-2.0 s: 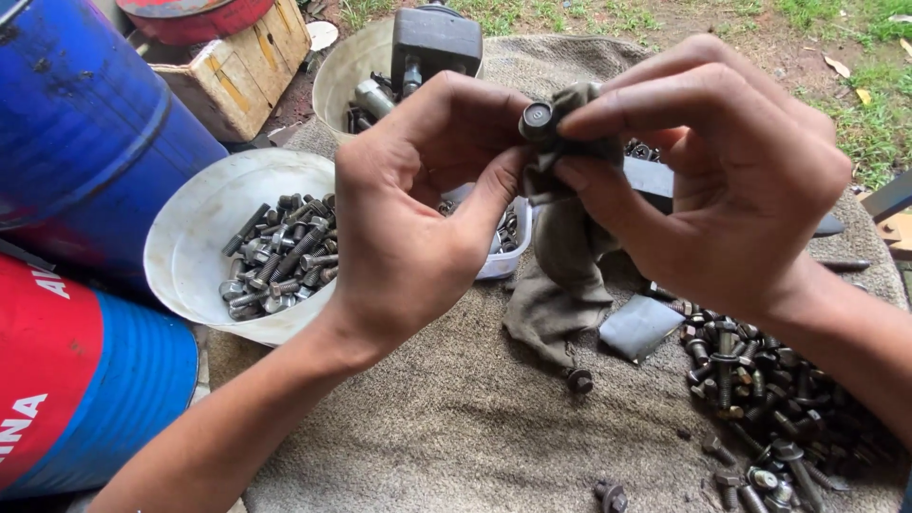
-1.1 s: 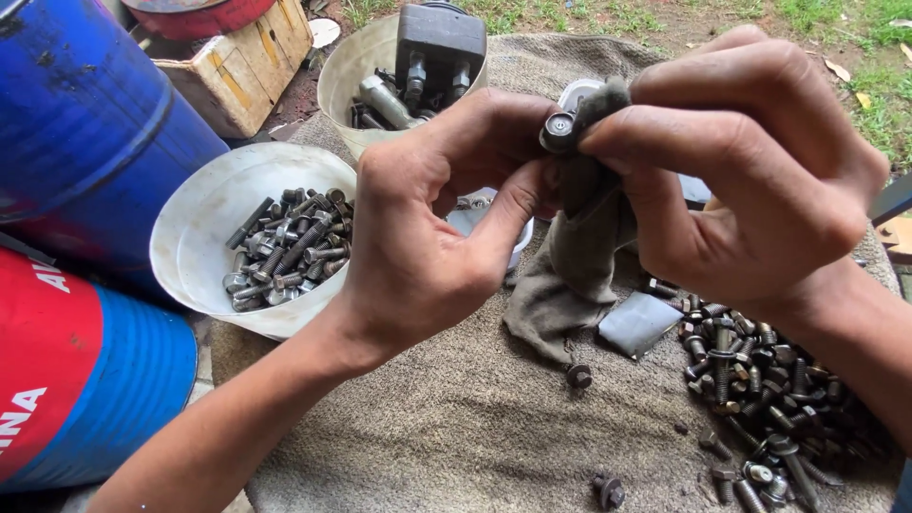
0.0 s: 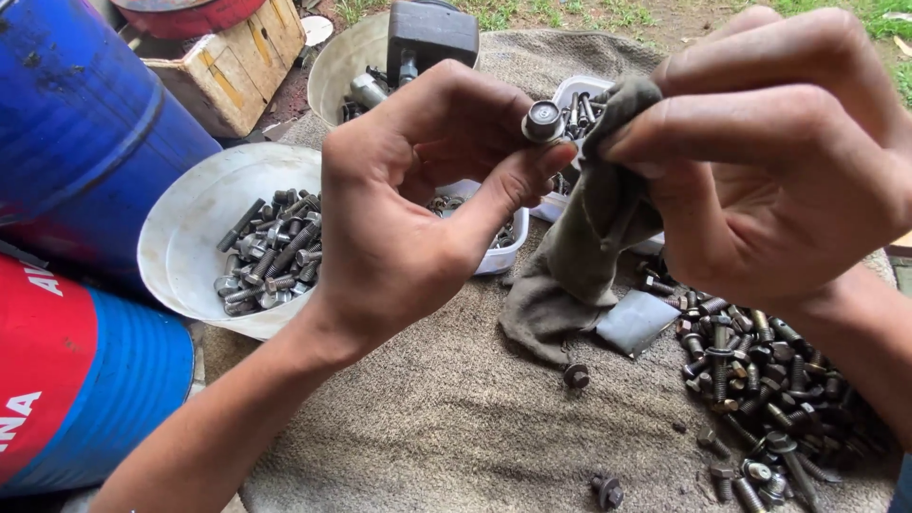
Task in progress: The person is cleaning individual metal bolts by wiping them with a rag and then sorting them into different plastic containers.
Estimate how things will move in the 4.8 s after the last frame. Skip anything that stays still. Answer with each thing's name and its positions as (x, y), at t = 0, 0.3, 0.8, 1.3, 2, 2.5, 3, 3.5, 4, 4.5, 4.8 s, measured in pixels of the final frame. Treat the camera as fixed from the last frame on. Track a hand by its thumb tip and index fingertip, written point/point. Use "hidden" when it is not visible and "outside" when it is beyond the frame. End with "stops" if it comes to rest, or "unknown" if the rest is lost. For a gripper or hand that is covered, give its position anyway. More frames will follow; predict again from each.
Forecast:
silver flange bolt: (542, 121) (553, 140) (552, 142) (553, 157) (523, 152) (545, 141) (544, 151) (546, 162) (552, 164) (547, 148) (544, 158)
grey-green rag: (587, 235) (580, 240) (583, 245) (581, 247) (573, 238) (567, 254) (564, 258) (562, 260) (559, 262) (578, 250) (563, 257)
left hand: (572, 162)/(538, 131) (567, 177)/(562, 144) (565, 180)/(558, 156) (572, 192)/(558, 156) (564, 180)/(565, 136) (560, 177)/(574, 156) (567, 188)/(547, 191) (562, 189)/(545, 197) (556, 198)/(558, 192) (587, 200)/(557, 189) (575, 192)/(556, 193)
right hand: (654, 140)/(633, 122) (615, 125)/(594, 127) (616, 124)/(588, 139) (628, 136)/(592, 156) (605, 133)/(585, 122) (604, 133)/(593, 125) (613, 118)/(582, 149) (613, 144)/(582, 164) (602, 183)/(582, 178) (643, 130)/(619, 138) (582, 158)/(586, 143)

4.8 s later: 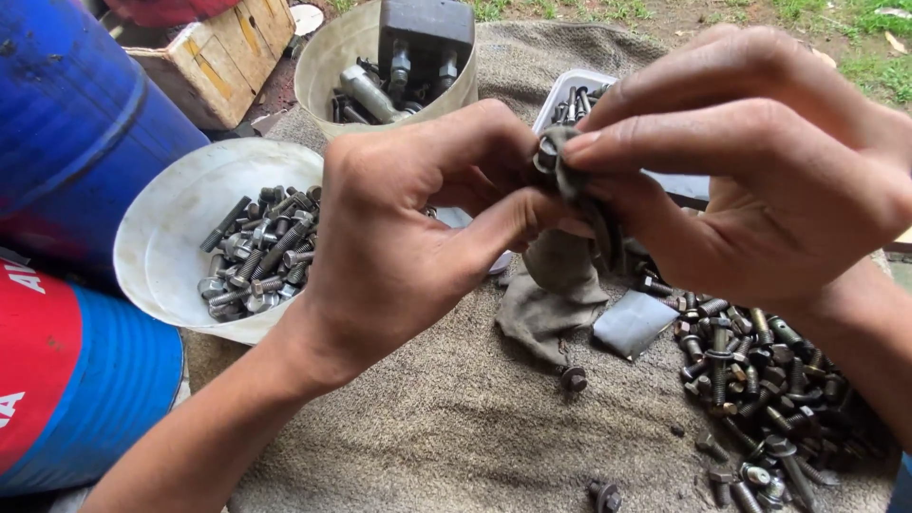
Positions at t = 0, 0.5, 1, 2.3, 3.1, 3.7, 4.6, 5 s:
silver flange bolt: (546, 157) (556, 125) (541, 147) (570, 186) (548, 159) (551, 175) (571, 191) (550, 159)
grey-green rag: (566, 261) (577, 247) (572, 253) (594, 236) (570, 261) (567, 269) (589, 256) (575, 257)
left hand: (579, 193)/(559, 194) (566, 181)/(578, 143) (563, 187)/(571, 138) (545, 213)/(591, 185) (562, 180)/(564, 171) (564, 196)/(561, 196) (580, 214)/(587, 199) (570, 187)/(559, 181)
right hand: (587, 157)/(591, 140) (603, 129)/(599, 115) (610, 121)/(587, 135) (662, 75)/(650, 87) (627, 141)/(587, 152) (625, 227)/(579, 180) (648, 102)/(610, 122) (657, 153)/(617, 152)

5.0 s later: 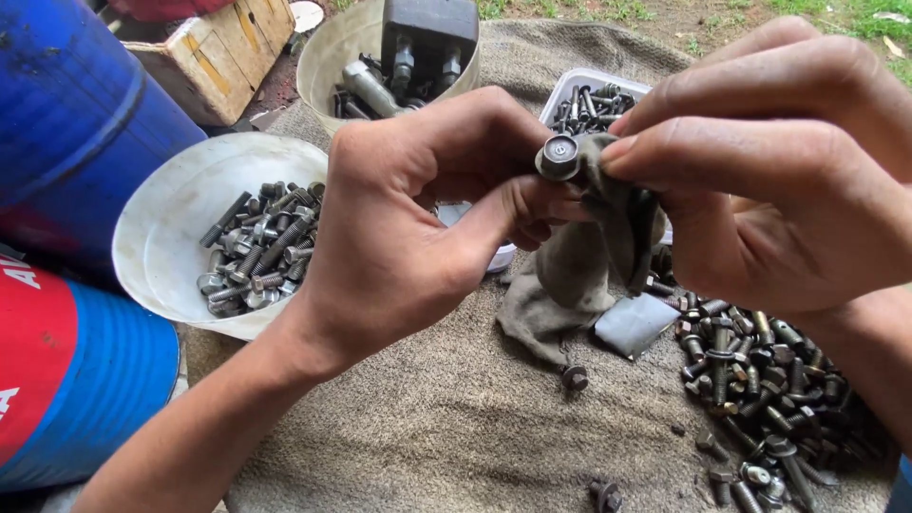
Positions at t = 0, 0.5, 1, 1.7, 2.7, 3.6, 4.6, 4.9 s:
silver flange bolt: (559, 157) (566, 173) (572, 178) (582, 192) (580, 187) hidden hidden hidden
grey-green rag: (581, 256) (583, 269) (589, 274) (589, 281) (584, 278) (568, 258) (592, 279) (597, 270)
left hand: (578, 185)/(567, 179) (570, 197)/(581, 196) (583, 204)/(585, 201) (581, 214)/(592, 216) (575, 209)/(559, 213) (538, 162)/(565, 158) (555, 194)/(584, 165) (533, 175)/(575, 157)
right hand: (667, 152)/(626, 150) (658, 186)/(596, 172) (688, 139)/(603, 171) (670, 175)/(611, 185) (662, 187)/(601, 193) (596, 160)/(587, 134) (612, 192)/(603, 172) (602, 167)/(593, 136)

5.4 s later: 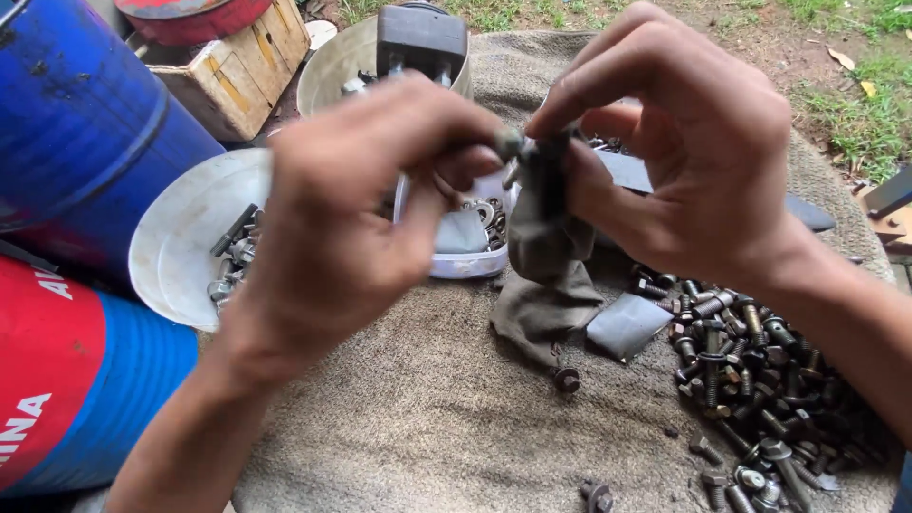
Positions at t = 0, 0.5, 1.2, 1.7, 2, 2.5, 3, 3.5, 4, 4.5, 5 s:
grey-green rag: (546, 249) (586, 240) (620, 198) (589, 216) (596, 188) (581, 197) (589, 322) (572, 434) stops
dark bolt with washer: hidden hidden hidden (581, 166) (540, 124) (540, 123) (517, 106) (556, 270) (550, 298) (542, 308) (550, 330)
black-handled wire brush: (634, 175) (634, 175) (634, 175) (634, 175) (634, 175) (634, 175) (634, 175) (634, 175) (779, 183) (723, 370) (765, 231)
left hand: (489, 153)/(503, 153) (530, 283)/(483, 272) (671, 362)/(644, 346) (551, 151)/(548, 150) (498, 125)/(505, 131) (503, 118)/(500, 131) (503, 99)/(510, 97) (537, 281)/(562, 261) (482, 294)/(554, 283) (471, 304)/(536, 289) (463, 327)/(542, 310)
right hand: (542, 144)/(545, 113) (583, 88)/(571, 72) (568, 89)/(576, 71) (599, 48)/(618, 30) (687, 20)/(669, 27) (648, 34)/(691, 71) (589, 196)/(580, 224) (656, 244)/(652, 137) (764, 207)/(798, 117) (724, 403)/(669, 358) (744, 259)/(670, 232)

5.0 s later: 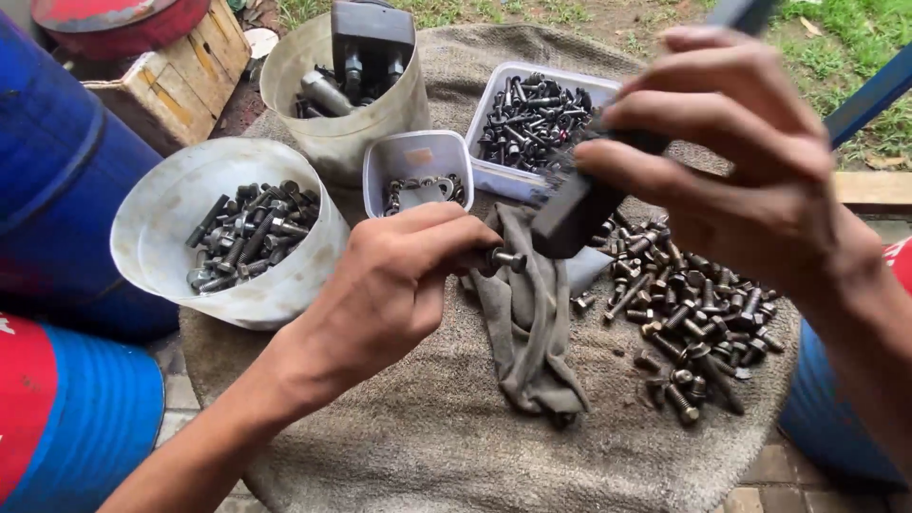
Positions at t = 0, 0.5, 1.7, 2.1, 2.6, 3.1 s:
dark bolt with washer: (503, 259) (496, 257) (501, 272) (497, 259) (495, 258) (529, 283)
black-handled wire brush: (634, 143) (616, 209) (615, 161) (597, 277) (624, 184) (581, 161)
left hand: (432, 267)/(495, 243) (473, 266)/(511, 244) (464, 244)/(489, 244) (452, 232)/(480, 232) (436, 265)/(491, 249) (488, 305)/(486, 308)
right hand: (624, 164)/(577, 157) (568, 231)/(576, 226) (595, 164)/(572, 166) (557, 340)/(538, 321) (602, 212)/(575, 189) (503, 358)/(531, 344)

